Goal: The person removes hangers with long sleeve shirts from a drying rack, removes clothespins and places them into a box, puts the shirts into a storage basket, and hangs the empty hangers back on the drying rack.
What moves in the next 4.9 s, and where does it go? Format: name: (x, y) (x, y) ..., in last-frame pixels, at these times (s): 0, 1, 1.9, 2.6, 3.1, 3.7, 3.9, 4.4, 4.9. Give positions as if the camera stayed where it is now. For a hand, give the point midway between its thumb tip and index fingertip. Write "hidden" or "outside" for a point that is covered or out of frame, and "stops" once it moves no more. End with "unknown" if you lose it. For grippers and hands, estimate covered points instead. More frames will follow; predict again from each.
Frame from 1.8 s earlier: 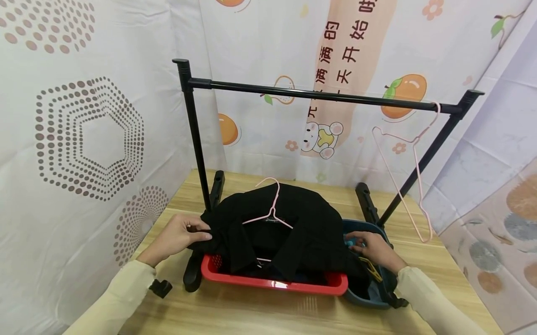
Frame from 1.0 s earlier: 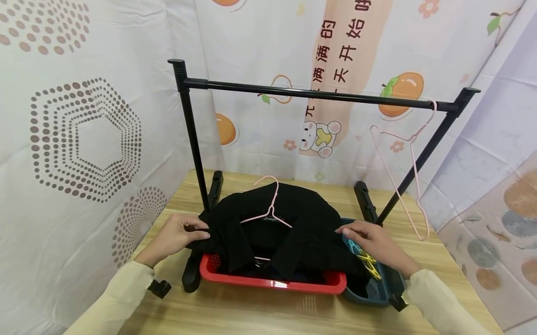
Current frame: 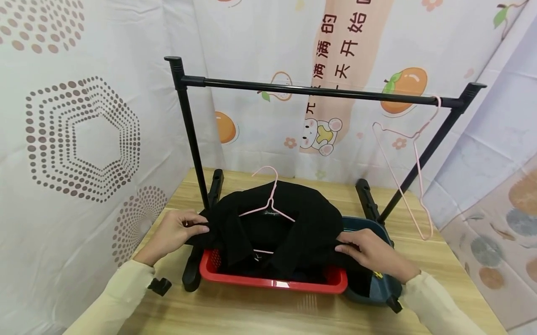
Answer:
black long sleeve shirt: (275, 229) (278, 225) (277, 222) (274, 219) (274, 218) stops
pink wire hanger: (268, 210) (254, 210) (243, 210) (232, 206) stops
left hand: (204, 228) (224, 222) (218, 213) (212, 214) (210, 213) (219, 213) (221, 214) (212, 211) (213, 212)
right hand: (338, 253) (328, 239) (324, 234) (323, 221) (320, 218) (324, 215) (320, 220) (319, 207) (307, 219)

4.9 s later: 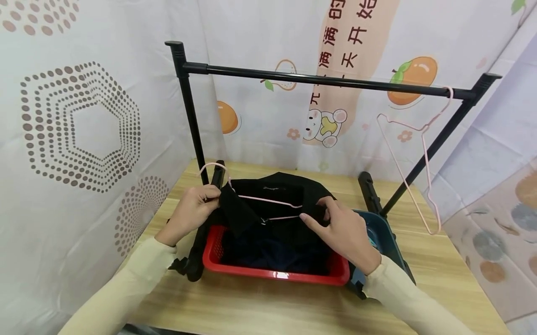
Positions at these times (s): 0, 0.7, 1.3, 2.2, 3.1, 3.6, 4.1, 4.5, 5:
pink wire hanger: (237, 197) (240, 199) (238, 196) (238, 196) (243, 201) (249, 199) (268, 196) (277, 196) (288, 195)
left hand: (216, 205) (220, 203) (220, 197) (223, 199) (227, 203) (225, 204) (223, 205) stops
right hand: (311, 213) (319, 221) (326, 211) (313, 212) (304, 215) (314, 216) (335, 216) (342, 217) (354, 219)

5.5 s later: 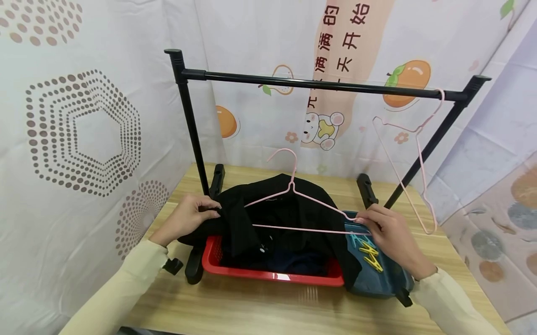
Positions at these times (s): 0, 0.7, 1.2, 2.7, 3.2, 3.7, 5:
pink wire hanger: (292, 198) (307, 194) (315, 192) (339, 153) (339, 139) (345, 129) (353, 138)
left hand: (217, 213) (219, 223) (217, 222) (205, 240) stops
right hand: (358, 222) (374, 223) (381, 221) (396, 200) (398, 186) (406, 178) (404, 193)

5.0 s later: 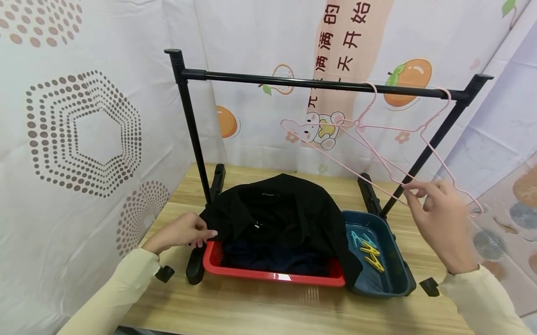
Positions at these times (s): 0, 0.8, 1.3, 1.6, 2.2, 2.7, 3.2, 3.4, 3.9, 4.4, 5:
left hand: (206, 240) (188, 237) (194, 221) (212, 198) (241, 241) (225, 208) (236, 196) (232, 197) (232, 193) (233, 198) (235, 189)
right hand: (406, 193) (338, 231) (344, 227) (335, 205) (309, 246) (332, 205) (325, 201) (326, 199) (314, 186) (308, 182) (306, 189)

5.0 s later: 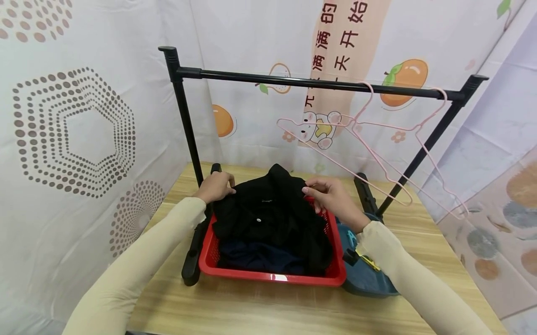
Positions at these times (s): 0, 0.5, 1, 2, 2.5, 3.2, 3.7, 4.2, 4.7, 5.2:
black long sleeve shirt: (272, 213) (270, 209) (275, 223) (272, 225) (273, 224) (274, 220) (268, 229) (268, 227) (270, 229) (268, 224)
left hand: (231, 189) (237, 177) (234, 237) (231, 204) (253, 188) (238, 199) (229, 257) (232, 252) (243, 197) (246, 188)
right hand: (303, 190) (313, 180) (307, 255) (318, 218) (311, 200) (314, 196) (318, 266) (308, 263) (298, 203) (290, 192)

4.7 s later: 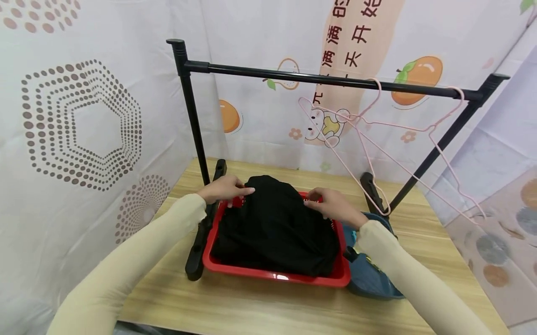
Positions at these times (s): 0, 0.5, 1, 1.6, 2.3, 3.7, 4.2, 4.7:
black long sleeve shirt: (275, 227) (273, 222) (271, 245) (273, 242) (272, 240) (270, 250) (271, 241) (274, 239)
left hand: (248, 194) (252, 186) (234, 250) (242, 247) (236, 220) (236, 255) (237, 276) (229, 259)
right hand: (304, 202) (296, 191) (315, 268) (310, 274) (319, 272) (304, 265) (310, 271) (310, 271)

